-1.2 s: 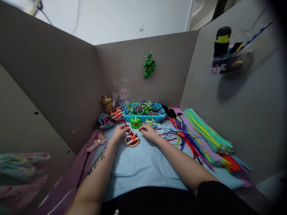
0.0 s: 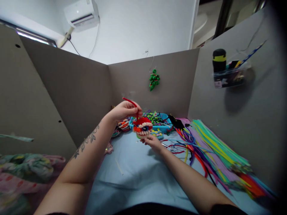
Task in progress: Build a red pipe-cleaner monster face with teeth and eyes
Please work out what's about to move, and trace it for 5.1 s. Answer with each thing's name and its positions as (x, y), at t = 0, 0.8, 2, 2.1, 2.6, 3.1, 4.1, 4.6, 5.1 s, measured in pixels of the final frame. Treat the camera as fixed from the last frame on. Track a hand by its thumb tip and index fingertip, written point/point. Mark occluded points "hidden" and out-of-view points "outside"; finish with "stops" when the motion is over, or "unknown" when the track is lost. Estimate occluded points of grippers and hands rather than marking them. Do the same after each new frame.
red pipe-cleaner monster head: (143, 127) (139, 145) (133, 150) (133, 150) (132, 150) (133, 147) stops
blue pipe cleaner: hidden hidden hidden hidden hidden hidden hidden (206, 114) (146, 139)
left hand: (140, 110)/(139, 110) (141, 134)/(140, 136) (135, 143)/(131, 139) (135, 143)/(131, 139) (132, 138)/(130, 136) (140, 137)/(141, 137) (154, 148)/(156, 150) (153, 147)/(156, 146) (145, 141)/(148, 141)
right hand: (144, 140)/(142, 140) (149, 133)/(146, 137) (138, 145)/(137, 145) (137, 145)/(137, 145) (136, 141)/(134, 142) (176, 141)/(172, 141) (180, 147)/(177, 146) (187, 126)/(184, 126) (150, 144)/(147, 141)

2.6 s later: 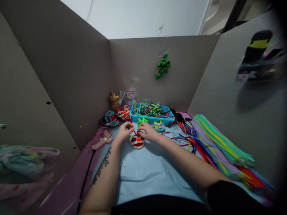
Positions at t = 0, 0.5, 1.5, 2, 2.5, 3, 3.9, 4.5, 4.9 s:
blue pipe cleaner: hidden hidden hidden (230, 108) (154, 131) (154, 133) (161, 128) (167, 125) (165, 126)
left hand: (135, 129)/(133, 126) (146, 128)/(146, 128) (160, 141)/(161, 142) (160, 139)/(162, 138) (154, 133)/(156, 133) (151, 134)/(151, 135) (159, 129)/(161, 128) (165, 126)/(164, 127) (164, 127)/(163, 129)
right hand: (139, 132)/(137, 133) (179, 133)/(175, 133) (184, 140)/(181, 139) (203, 120)/(199, 119) (157, 136)/(154, 133) (159, 136)/(156, 133) (163, 129)/(161, 130) (170, 126)/(170, 126) (165, 128)/(165, 127)

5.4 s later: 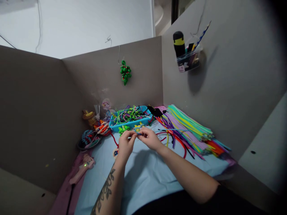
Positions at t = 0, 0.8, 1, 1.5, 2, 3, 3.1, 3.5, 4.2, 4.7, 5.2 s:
blue pipe cleaner: (138, 134) (139, 134) (138, 131) (140, 134) (141, 132) (137, 135) (136, 137) (135, 140) (134, 143) (135, 146) (134, 142)
left hand: (136, 134)/(136, 135) (138, 134)/(138, 135) (136, 133)/(137, 135) (139, 135)/(140, 139) (140, 134)/(141, 134) (136, 136)/(137, 138) (135, 137)/(136, 140) (134, 140)/(135, 142) (133, 143)/(134, 145) (135, 147)/(134, 150) unknown
right hand: (138, 135)/(139, 138) (138, 135)/(137, 136) (141, 132)/(139, 129) (140, 135)/(138, 136) (143, 131)/(143, 134) (138, 133)/(139, 136) (137, 135)/(137, 137) (138, 138)/(136, 141) (138, 141)/(138, 144) (136, 143)/(138, 147) (138, 141)/(138, 145)

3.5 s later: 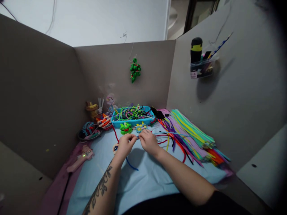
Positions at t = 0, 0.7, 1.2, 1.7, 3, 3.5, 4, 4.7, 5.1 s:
blue pipe cleaner: (137, 138) (136, 140) (137, 143) (137, 139) (135, 139) (137, 145) (132, 138) (130, 136) (126, 135)
small metal scissors: hidden (160, 140) (160, 140) (160, 140) (160, 140) (160, 140) (156, 139) (155, 139) (144, 137)
left hand: (136, 138)/(137, 140) (136, 140)/(135, 142) (137, 145)/(135, 147) unknown
right hand: (140, 136)/(138, 139) (140, 138)/(140, 142) (139, 141)/(140, 145) (140, 138)/(140, 143) (138, 138)/(138, 141) (139, 141)/(138, 143) (159, 141)/(157, 139) (158, 139)/(157, 139) (143, 143)/(146, 140)

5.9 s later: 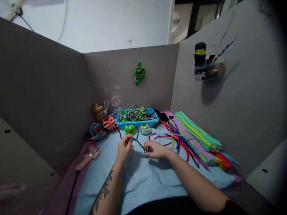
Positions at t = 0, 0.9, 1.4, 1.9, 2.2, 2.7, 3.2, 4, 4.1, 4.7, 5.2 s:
blue pipe cleaner: (135, 139) (133, 138) (134, 139) (136, 140) (135, 139) (136, 140) (136, 140) (137, 139) (137, 139) (130, 135) (126, 135)
small metal scissors: (143, 148) (141, 149) (142, 151) (143, 154) (143, 153) (144, 152) (143, 150) (143, 150) (144, 151) (136, 170) (155, 152)
right hand: (145, 157)/(147, 154) (145, 156)/(146, 157) (143, 160)/(146, 160) (146, 166)/(140, 161) (147, 166)/(140, 159) (146, 164)/(144, 161) (146, 162)/(146, 159) (147, 160)/(141, 160) (149, 160)/(141, 162) (151, 153)/(140, 158) (154, 148)/(151, 138)

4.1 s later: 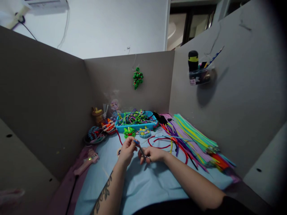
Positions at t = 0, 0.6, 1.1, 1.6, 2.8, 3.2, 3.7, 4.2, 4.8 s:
blue pipe cleaner: (137, 142) (130, 138) (125, 138) (130, 141) (140, 148) (143, 149) (142, 148) (135, 142) (142, 146)
small metal scissors: (143, 153) (136, 172) (155, 154) (160, 159) (148, 165) (149, 162) (149, 161) (161, 147) (162, 145)
left hand: (136, 140)/(135, 141) (130, 137)/(128, 138) (125, 138)/(124, 139) (129, 140)/(128, 140) (140, 147)/(139, 147) (142, 147)/(142, 149) (143, 147)/(142, 149) (135, 141)/(134, 142) (141, 145)/(140, 147)
right hand: (149, 163)/(141, 165) (150, 156)/(139, 161) (153, 151)/(151, 141) (159, 172)/(162, 163) (153, 182)/(152, 170) (149, 178)/(147, 163) (147, 171)/(153, 161) (163, 150)/(158, 147) (150, 143)/(146, 141)

